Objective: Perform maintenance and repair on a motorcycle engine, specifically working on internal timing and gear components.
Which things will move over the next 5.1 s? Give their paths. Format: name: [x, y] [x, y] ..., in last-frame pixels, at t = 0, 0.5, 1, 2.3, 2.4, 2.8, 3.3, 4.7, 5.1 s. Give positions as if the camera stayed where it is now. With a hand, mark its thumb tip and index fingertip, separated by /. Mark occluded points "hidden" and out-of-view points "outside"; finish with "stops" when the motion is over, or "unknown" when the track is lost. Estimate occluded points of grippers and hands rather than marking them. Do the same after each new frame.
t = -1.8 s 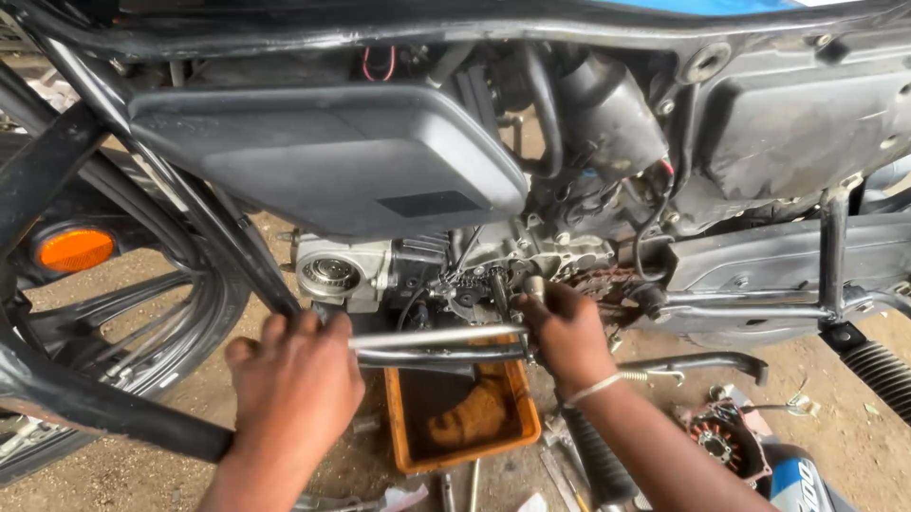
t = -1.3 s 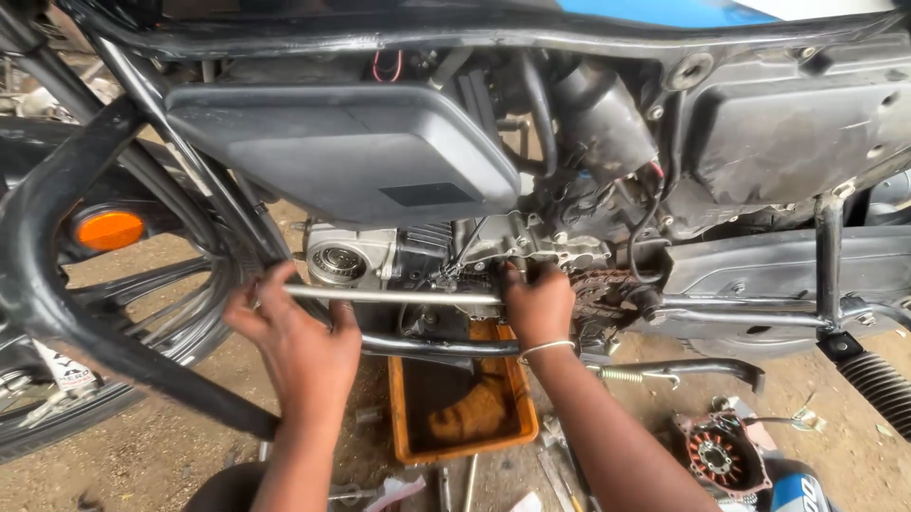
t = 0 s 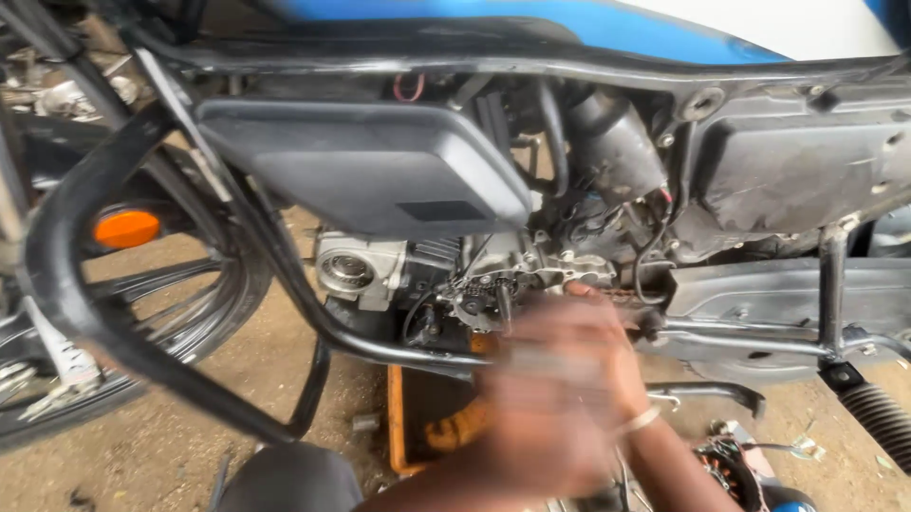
long L-shaped steel socket wrench: [548, 363] [402, 321] [396, 306] [407, 343] [404, 348] [646, 302] [692, 429] [593, 420] [557, 409]
left hand: [621, 358]/[610, 326] [317, 301]/[328, 301] [354, 317]/[342, 280] [301, 342]/[276, 333] [299, 347]/[273, 341] [718, 419]/[729, 328] [518, 314]/[505, 272] [520, 303]/[527, 271] [516, 288]/[526, 280]
right hand: [574, 322]/[562, 292] [523, 330]/[525, 296] [510, 313]/[514, 294] [522, 308]/[531, 303] [521, 310]/[530, 304] [524, 303]/[532, 300] [582, 319]/[582, 305] [533, 301]/[535, 287] [526, 300]/[536, 273]

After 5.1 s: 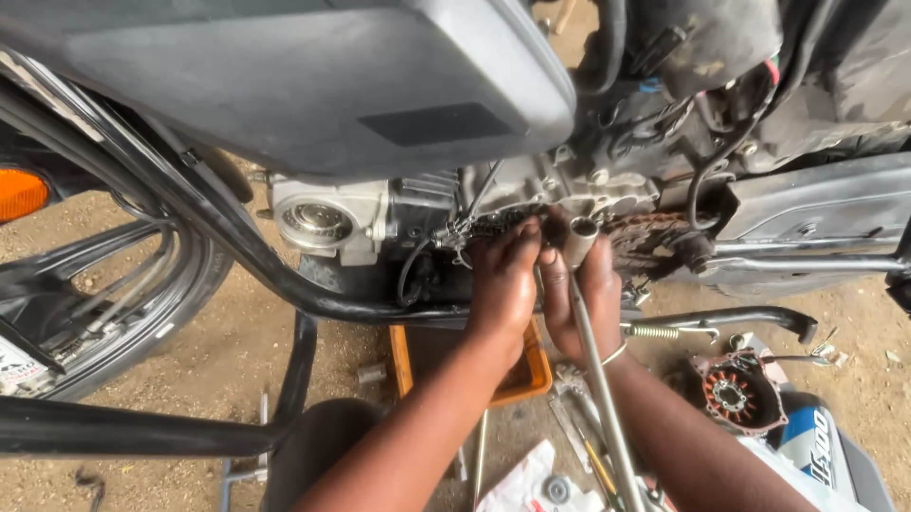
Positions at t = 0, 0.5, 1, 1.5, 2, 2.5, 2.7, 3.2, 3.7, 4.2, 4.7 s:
long L-shaped steel socket wrench: [601, 387] [602, 384] [616, 386] [580, 390] [629, 388] [685, 388] [671, 384] [617, 391] [594, 392] [613, 390] [589, 383]
left hand: [534, 236]/[546, 223] [539, 237]/[546, 222] [537, 231]/[550, 222] [528, 232]/[542, 228] [543, 239]/[542, 220] [540, 247]/[541, 219] [538, 252]/[543, 219] [527, 256]/[539, 221] [531, 256]/[537, 227] [535, 249]/[540, 220] [539, 254]/[541, 222]
right hand: [551, 253]/[562, 217] [570, 245]/[579, 226] [564, 249]/[567, 230] [543, 262]/[560, 222] [565, 247]/[571, 226] [578, 243]/[566, 217] [575, 244]/[568, 217] [556, 266]/[561, 232] [548, 259]/[560, 224] [553, 262]/[557, 240] [554, 251]/[566, 220]

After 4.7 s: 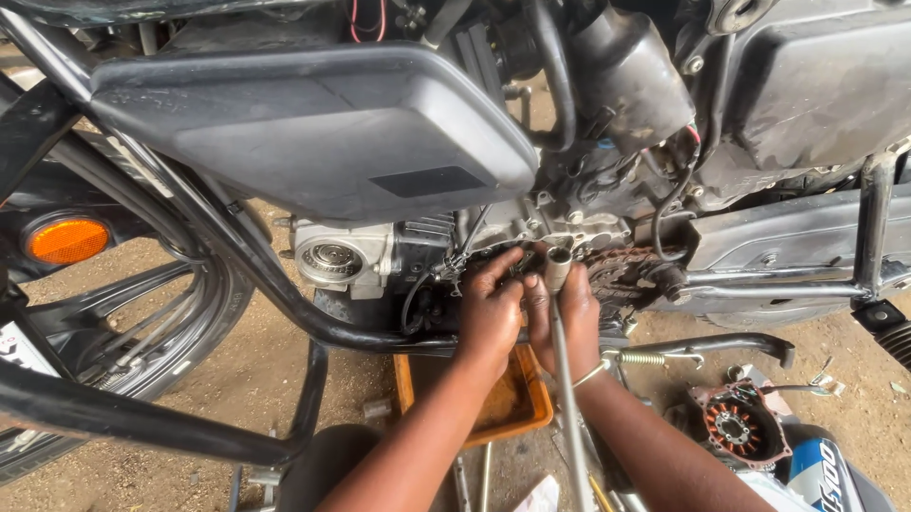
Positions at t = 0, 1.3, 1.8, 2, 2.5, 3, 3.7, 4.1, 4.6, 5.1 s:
long L-shaped steel socket wrench: [568, 398] [588, 400] [566, 413] [489, 333] [405, 293] [404, 294] [529, 203] [673, 133] [466, 265] [429, 253]
left hand: [521, 282]/[523, 254] [522, 273]/[531, 256] [510, 293]/[513, 268] [475, 340]/[479, 302] [366, 285]/[378, 268] [330, 280]/[344, 279] [586, 278]/[518, 185] [716, 231]/[701, 118] [451, 274]/[438, 223] [351, 237]/[350, 236]
right hand: [532, 279]/[541, 252] [534, 276]/[541, 249] [527, 294]/[548, 296] [541, 306]/[549, 302] [536, 294]/[558, 298] [532, 284]/[558, 284] [517, 297]/[526, 297] [519, 269]/[529, 272] [539, 295]/[557, 282] [528, 287]/[553, 294]

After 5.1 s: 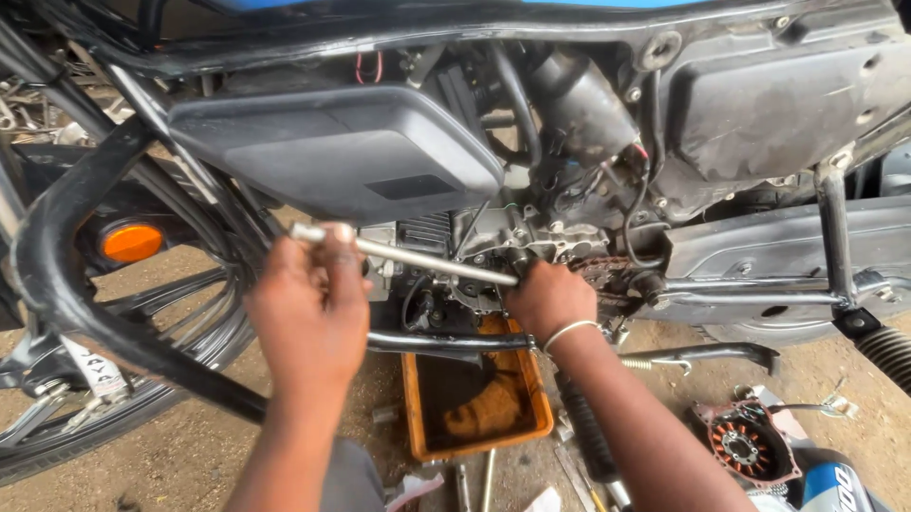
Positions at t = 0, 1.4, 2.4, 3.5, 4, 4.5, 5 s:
long L-shaped steel socket wrench: [416, 259] [422, 238] [465, 393] [533, 451] [645, 239] [580, 215] [632, 215]
left hand: [344, 238]/[345, 239] [358, 181]/[354, 220] [369, 429]/[374, 432] [433, 361]/[442, 326] [515, 296]/[514, 294] [516, 284]/[511, 278] [518, 282]/[502, 275]
right hand: [509, 295]/[533, 303] [511, 292]/[532, 286] [576, 350]/[573, 324] [589, 510]/[579, 483] [668, 254]/[640, 235] [630, 162]/[612, 161] [656, 195]/[688, 152]

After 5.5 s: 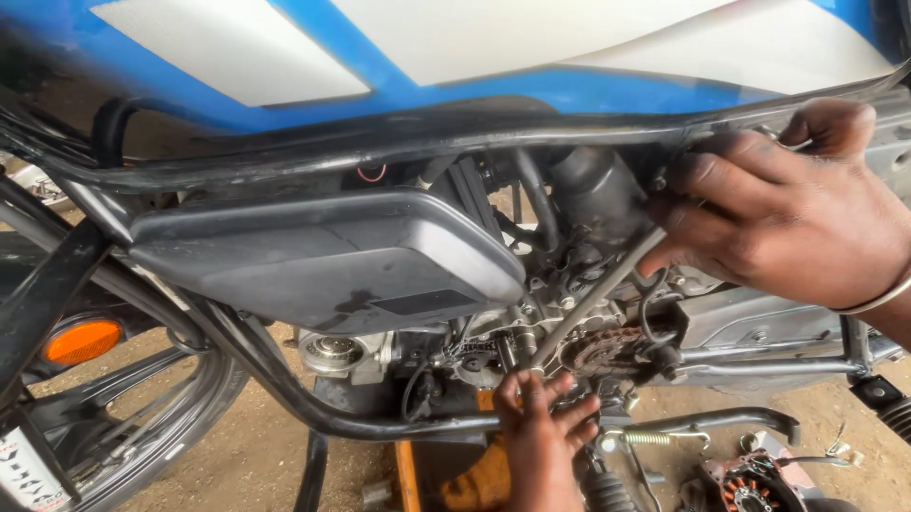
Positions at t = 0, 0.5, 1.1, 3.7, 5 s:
long L-shaped steel socket wrench: [626, 266] [646, 281] [664, 262] [673, 291] [666, 302]
left hand: [528, 372]/[528, 370] [526, 372]/[571, 390] [511, 342]/[547, 376] [518, 324]/[548, 365] [505, 335]/[546, 363]
right hand: [657, 270]/[669, 221] [680, 268]/[689, 212] [680, 264]/[747, 199] unknown

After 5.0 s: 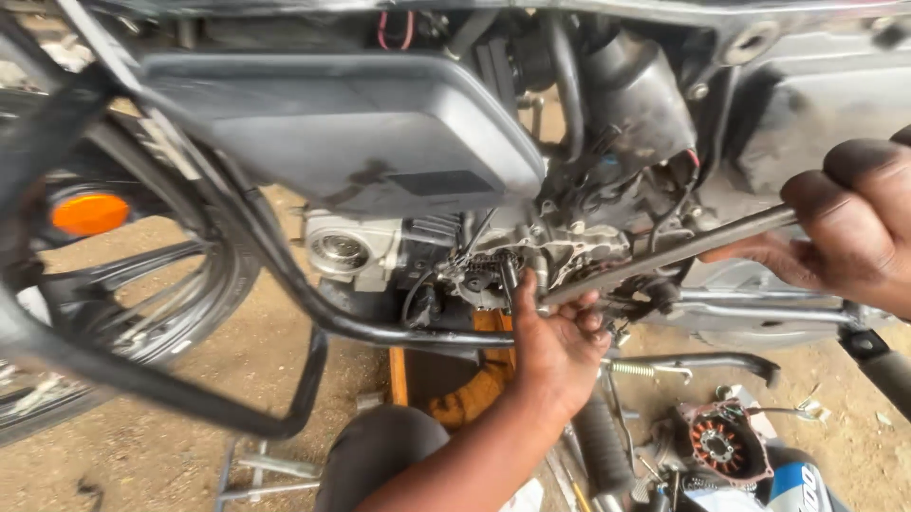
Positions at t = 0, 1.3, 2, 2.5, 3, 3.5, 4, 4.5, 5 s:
long L-shaped steel socket wrench: [697, 246] [624, 343] [627, 350] [644, 339] [650, 328] [632, 310] [650, 318] [646, 330] [680, 345]
left hand: [524, 274]/[563, 302] [515, 283]/[516, 267] [526, 302]/[502, 265] [530, 301]/[503, 261] [529, 286]/[525, 273] [524, 262]/[523, 246] [536, 272]/[536, 234] [524, 294]/[498, 266] [540, 323]/[513, 286]
right hand: [737, 251]/[810, 192] [717, 386]/[715, 369] [728, 394]/[726, 373] [751, 375]/[750, 356] [766, 356]/[773, 335] [756, 364]/[771, 336] [770, 363]/[787, 338] [764, 367]/[773, 340] [786, 364]/[790, 349]

